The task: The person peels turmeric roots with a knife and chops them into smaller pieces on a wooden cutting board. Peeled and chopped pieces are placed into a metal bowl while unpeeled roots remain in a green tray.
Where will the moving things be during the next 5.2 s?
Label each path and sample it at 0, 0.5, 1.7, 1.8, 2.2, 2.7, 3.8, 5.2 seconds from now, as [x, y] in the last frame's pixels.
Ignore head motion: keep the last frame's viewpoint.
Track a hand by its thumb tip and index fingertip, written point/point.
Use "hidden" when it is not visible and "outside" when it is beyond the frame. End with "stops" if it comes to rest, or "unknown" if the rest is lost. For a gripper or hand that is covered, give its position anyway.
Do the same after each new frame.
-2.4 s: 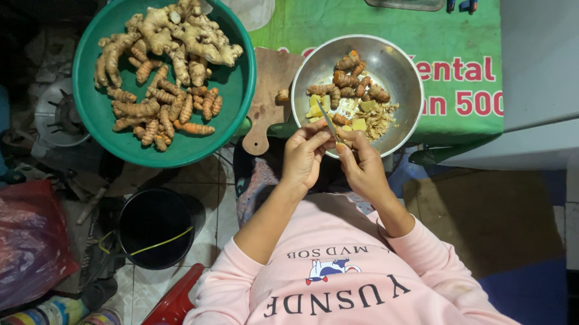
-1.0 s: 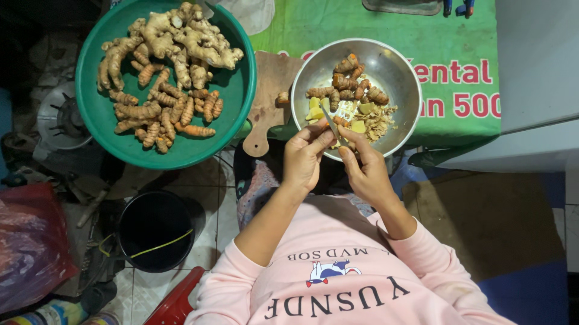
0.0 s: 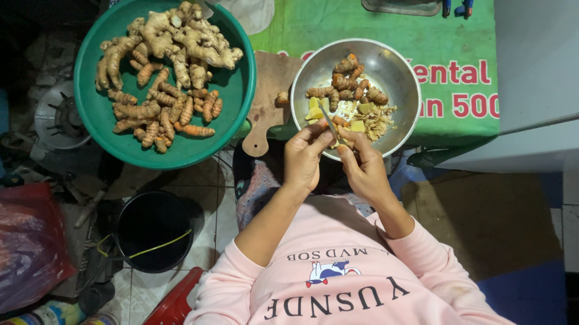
small paring knife: [338, 136] [346, 140] [339, 140] [340, 140] [340, 139] [348, 149] [342, 145] [347, 147]
right hand: [340, 149]/[338, 132] [353, 138]/[346, 135] [342, 152]/[341, 121] [342, 151]/[341, 122] [341, 149]/[339, 129] [348, 144]/[341, 134] [344, 157]/[342, 126] [348, 160]/[343, 130]

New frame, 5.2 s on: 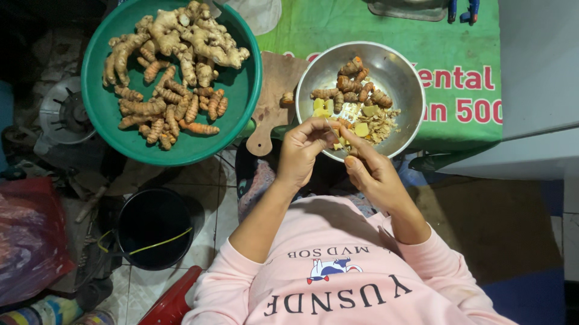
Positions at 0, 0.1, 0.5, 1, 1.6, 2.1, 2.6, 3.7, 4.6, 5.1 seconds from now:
small paring knife: [347, 149] [347, 149] [340, 144] [356, 141] [367, 158] [340, 148] [347, 148] [355, 154] [348, 150] [344, 148]
right hand: [349, 162]/[344, 132] [347, 161]/[342, 133] [342, 157]/[341, 140] [363, 140]/[352, 132] [365, 138]/[360, 121] [343, 163]/[340, 134] [347, 158]/[344, 136] [357, 149]/[349, 136] [348, 159]/[347, 129] [344, 158]/[344, 134]

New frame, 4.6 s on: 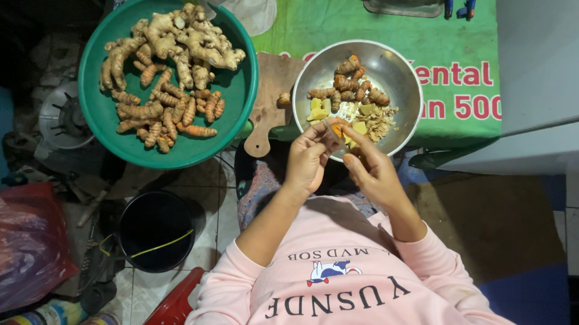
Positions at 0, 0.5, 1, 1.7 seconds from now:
small paring knife: [346, 149] [342, 147] [343, 147] [358, 145]
right hand: [347, 158]/[346, 127] [343, 157]/[342, 133] [345, 157]/[344, 135] [367, 143]/[353, 133]

